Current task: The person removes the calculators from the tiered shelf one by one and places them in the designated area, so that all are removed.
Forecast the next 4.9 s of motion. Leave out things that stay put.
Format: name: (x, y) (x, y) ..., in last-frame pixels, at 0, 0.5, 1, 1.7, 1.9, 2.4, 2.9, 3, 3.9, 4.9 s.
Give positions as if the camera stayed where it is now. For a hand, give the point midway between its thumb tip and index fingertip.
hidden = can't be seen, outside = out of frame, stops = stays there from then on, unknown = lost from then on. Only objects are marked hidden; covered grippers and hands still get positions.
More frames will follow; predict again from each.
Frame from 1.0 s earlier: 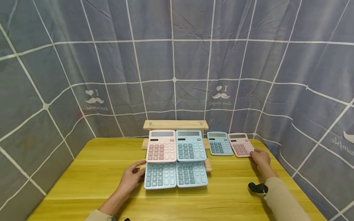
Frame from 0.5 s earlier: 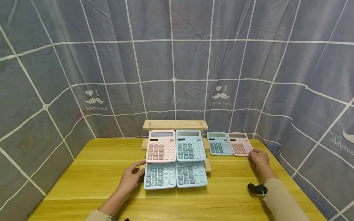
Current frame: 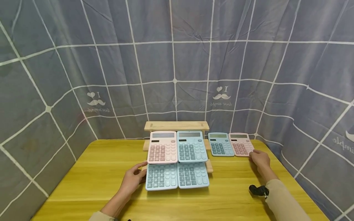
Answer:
right hand: (253, 154) (252, 153) (250, 149) (241, 145) (237, 144) (226, 145) (216, 144) (215, 145) (202, 152) (202, 153)

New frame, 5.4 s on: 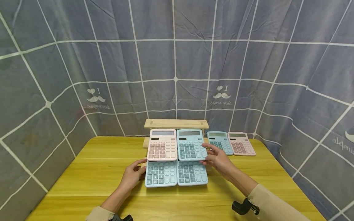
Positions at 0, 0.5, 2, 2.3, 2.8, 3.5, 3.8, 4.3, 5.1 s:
blue calculator: (191, 144) (192, 145) (211, 148) (217, 149) (227, 152) (243, 157) (248, 159) (253, 165) (253, 164)
right hand: (202, 152) (203, 152) (222, 156) (230, 157) (239, 160) (253, 165) (259, 167) (264, 172) (265, 171)

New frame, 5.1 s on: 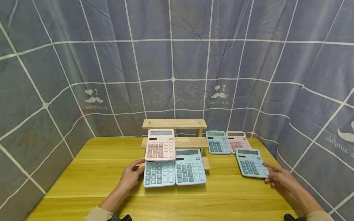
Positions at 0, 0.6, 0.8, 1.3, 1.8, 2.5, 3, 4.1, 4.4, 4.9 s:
right hand: (263, 170) (265, 169) (265, 168) (263, 168) (263, 168) (263, 163) (255, 156) (229, 148) (222, 146) (211, 145)

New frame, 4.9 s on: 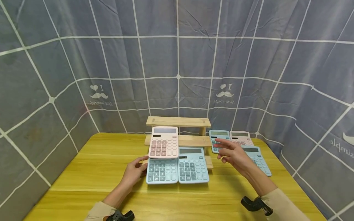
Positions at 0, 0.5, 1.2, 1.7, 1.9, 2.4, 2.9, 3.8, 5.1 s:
pink calculator: (164, 142) (164, 142) (164, 142) (164, 142) (164, 142) (164, 142) (164, 142) (170, 142) (210, 148)
right hand: (215, 145) (204, 143) (190, 143) (182, 146) (179, 146) (173, 149) (173, 151) (180, 151) (220, 156)

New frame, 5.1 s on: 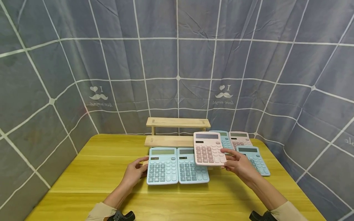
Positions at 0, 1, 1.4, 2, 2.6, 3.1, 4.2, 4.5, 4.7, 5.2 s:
pink calculator: (210, 149) (232, 156) (230, 161) (229, 163) (228, 160) stops
right hand: (220, 157) (242, 165) (241, 169) (241, 170) (240, 169) (240, 171) (240, 173) (240, 173) stops

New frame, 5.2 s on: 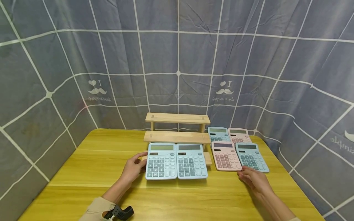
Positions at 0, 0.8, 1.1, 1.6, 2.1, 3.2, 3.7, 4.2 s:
right hand: (241, 170) (227, 163) (218, 161) (208, 165) (203, 168) (203, 169) (204, 170) (206, 171)

